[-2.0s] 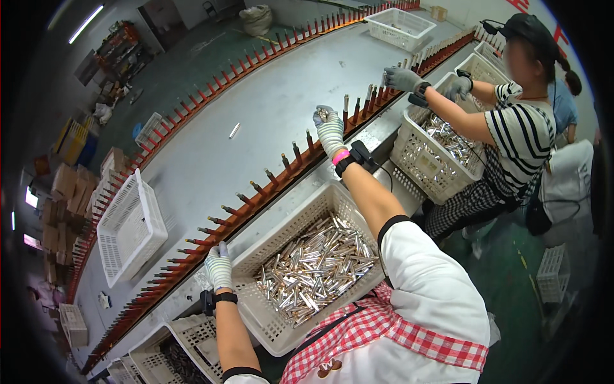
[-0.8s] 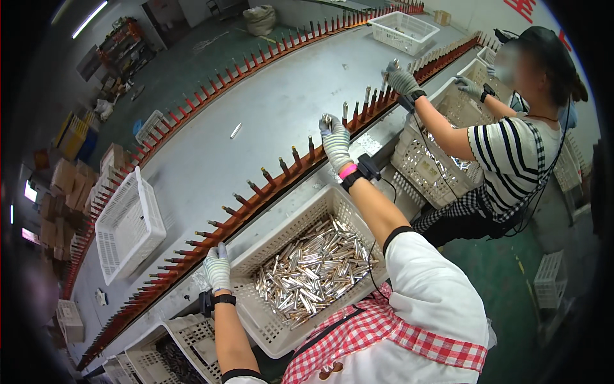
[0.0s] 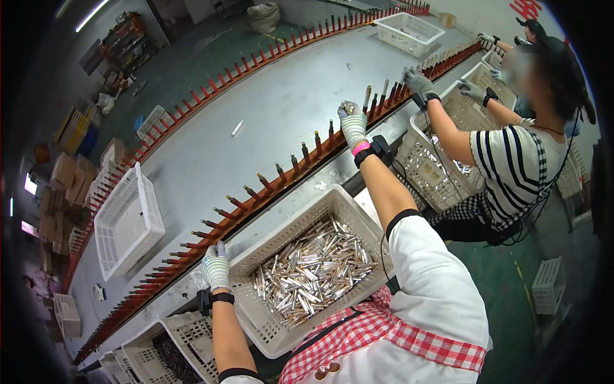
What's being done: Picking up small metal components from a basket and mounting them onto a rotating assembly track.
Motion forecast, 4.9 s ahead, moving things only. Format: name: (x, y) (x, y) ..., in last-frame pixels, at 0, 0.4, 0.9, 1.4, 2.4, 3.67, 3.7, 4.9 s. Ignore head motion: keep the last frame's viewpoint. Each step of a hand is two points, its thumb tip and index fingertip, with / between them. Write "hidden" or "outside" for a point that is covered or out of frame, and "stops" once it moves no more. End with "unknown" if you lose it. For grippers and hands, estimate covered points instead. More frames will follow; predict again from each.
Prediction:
handful of silver metal tubes: (347, 108) (324, 107) (330, 136) (262, 199) (279, 148) (304, 131) (304, 129) (300, 153)
right hand: (337, 111)/(341, 103) (316, 114)/(317, 101) (319, 136)/(325, 124) (262, 202)/(255, 195) (272, 152)/(271, 145) (294, 131)/(298, 118) (291, 131)/(295, 117) (289, 162)/(291, 145)

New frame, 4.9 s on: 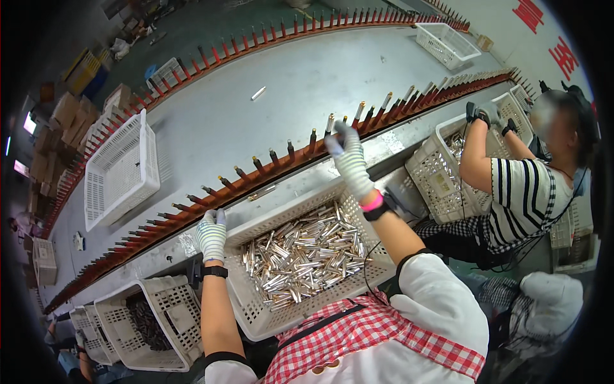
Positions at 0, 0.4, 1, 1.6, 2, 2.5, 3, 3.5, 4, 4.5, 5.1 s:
handful of silver metal tubes: (336, 137) (353, 117) (339, 115) (349, 101) (358, 105) (352, 105) (346, 106) (366, 104) (367, 110) (363, 114) (354, 134)
right hand: (323, 143)/(328, 127) (344, 115)/(346, 108) (332, 113)/(337, 107) (338, 100)/(345, 91) (350, 104)/(354, 96) (330, 218)/(316, 200) (337, 105)/(339, 99) (357, 105)/(363, 96) (366, 108)/(372, 100) (364, 105)/(367, 97) (349, 138)/(344, 130)

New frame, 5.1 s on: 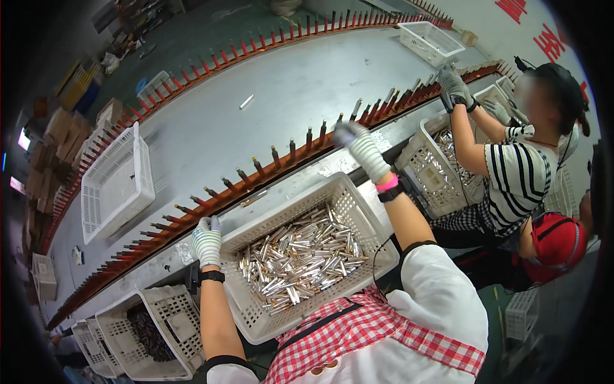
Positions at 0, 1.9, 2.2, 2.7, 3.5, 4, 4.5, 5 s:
white basket of silver metal tubes: (296, 258) (296, 258) (296, 258) (294, 262) (318, 237) (278, 261) (254, 276) (252, 268)
white basket of dark parts: (149, 331) (149, 331) (149, 331) (149, 331) (131, 335) (143, 333) (144, 337) (142, 330)
handful of silver metal tubes: (342, 134) (356, 111) (354, 106) (356, 84) hidden hidden hidden hidden
left hand: (215, 218)/(210, 222) (217, 216)/(212, 220) (215, 218)/(210, 222) (235, 223)/(228, 217) (167, 326)/(160, 327) (166, 331)/(154, 330) (168, 331)/(153, 330) (172, 320)/(159, 315)
right hand: (338, 138)/(333, 131) (345, 106)/(349, 100) (348, 103)/(354, 94) (348, 89)/(348, 79) (379, 209)/(376, 204) (343, 228)/(339, 219) (308, 237)/(303, 225) (308, 231)/(312, 213)

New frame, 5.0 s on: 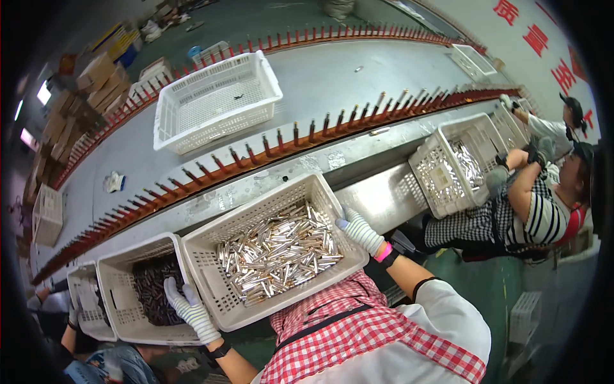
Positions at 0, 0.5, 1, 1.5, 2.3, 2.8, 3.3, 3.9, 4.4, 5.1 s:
white basket of silver metal tubes: (273, 250) (275, 252) (282, 249) (282, 249) (282, 249) (282, 249) (280, 251) (278, 252) (260, 259) (244, 261)
white basket of dark parts: (152, 290) (79, 296) stops
handful of silver metal tubes: hidden (343, 163) (339, 110) (336, 105) (355, 98) (327, 126) hidden hidden hidden hidden
left hand: (183, 286)/(171, 280) (203, 227)/(197, 225) (217, 201)/(208, 208) (211, 207)/(204, 212) (210, 210)/(203, 215) (214, 206)/(207, 212) (211, 207)/(205, 213) (226, 212)/(217, 216) (213, 229)/(203, 221) (199, 209)/(198, 201)
right hand: (336, 221)/(342, 205) (337, 163)/(337, 156) (332, 109)/(337, 106) (331, 105)/(333, 98) (348, 96)/(352, 87) (322, 139)/(320, 120) (283, 183)/(288, 176) (272, 163)/(270, 162) (323, 210)/(332, 197) (278, 240)/(293, 229)

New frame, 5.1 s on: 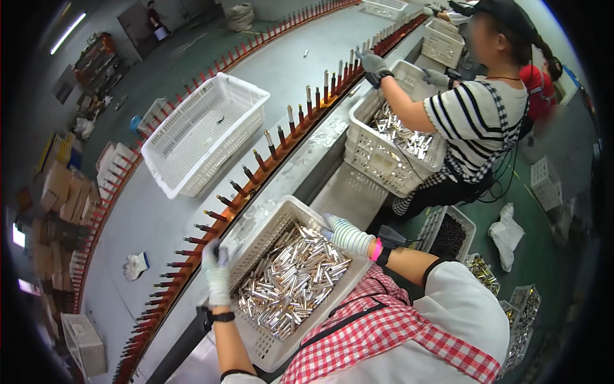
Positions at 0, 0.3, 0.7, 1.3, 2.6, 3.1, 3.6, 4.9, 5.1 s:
handful of silver metal tubes: hidden (241, 155) (236, 148) (256, 136) hidden hidden hidden hidden hidden
handful of silver metal tubes: hidden hidden hidden hidden (257, 134) (271, 153) (236, 157) (269, 137) (279, 130)
left hand: (222, 248)/(216, 241) (252, 157)/(236, 146) (243, 145)/(242, 140) (262, 133)/(256, 128) (300, 347)/(288, 349) (394, 335)/(385, 336) (358, 345)/(357, 343) (350, 338)/(351, 337) (359, 341)/(359, 339)
right hand: (321, 231)/(325, 216) (321, 231)/(323, 217) (323, 227)/(325, 214) (323, 227)/(326, 217) (253, 134)/(252, 129) (266, 151)/(266, 151) (229, 163)/(229, 156) (265, 141)/(266, 135) (272, 131)/(269, 124)

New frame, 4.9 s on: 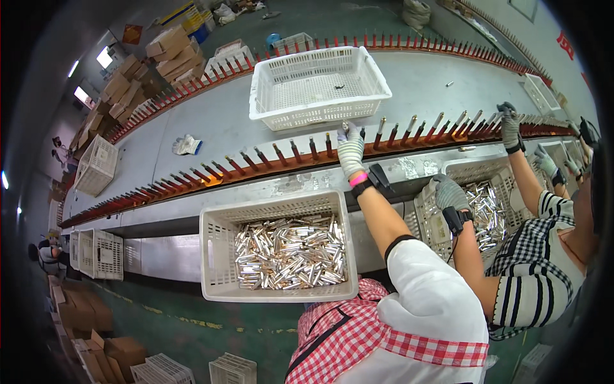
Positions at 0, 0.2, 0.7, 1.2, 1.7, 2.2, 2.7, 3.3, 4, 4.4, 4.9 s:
white basket of silver metal tubes: (279, 247) (279, 247) (279, 247) (279, 247) (279, 247) (283, 246) (279, 259) stops
empty white slotted basket: (233, 371) (233, 371) (233, 371) (233, 371) (233, 371) (233, 371) (233, 371) (233, 371) outside (215, 371) (146, 343)
handful of silver metal tubes: (346, 128) (355, 126) (379, 125) (381, 124) hidden hidden hidden hidden hidden hidden hidden
left hand: (280, 344)/(283, 344) (284, 352)/(287, 351) (291, 344)/(293, 344) (295, 343)/(298, 342) (303, 346)/(304, 346) (320, 359)/(321, 359) (327, 383)/(328, 382) (261, 380)/(263, 380) (258, 370)/(261, 369) (212, 382)/(217, 380) (130, 360)/(139, 360)
right hand: (341, 129)/(346, 124) (347, 123)/(348, 114) (372, 124)/(377, 119) (374, 124)/(378, 113) (341, 193)/(354, 168) (334, 213)/(336, 194) (344, 196)/(345, 188) (315, 308)/(323, 305) (328, 333)/(339, 333) (324, 346)/(333, 349) (303, 355)/(308, 357)

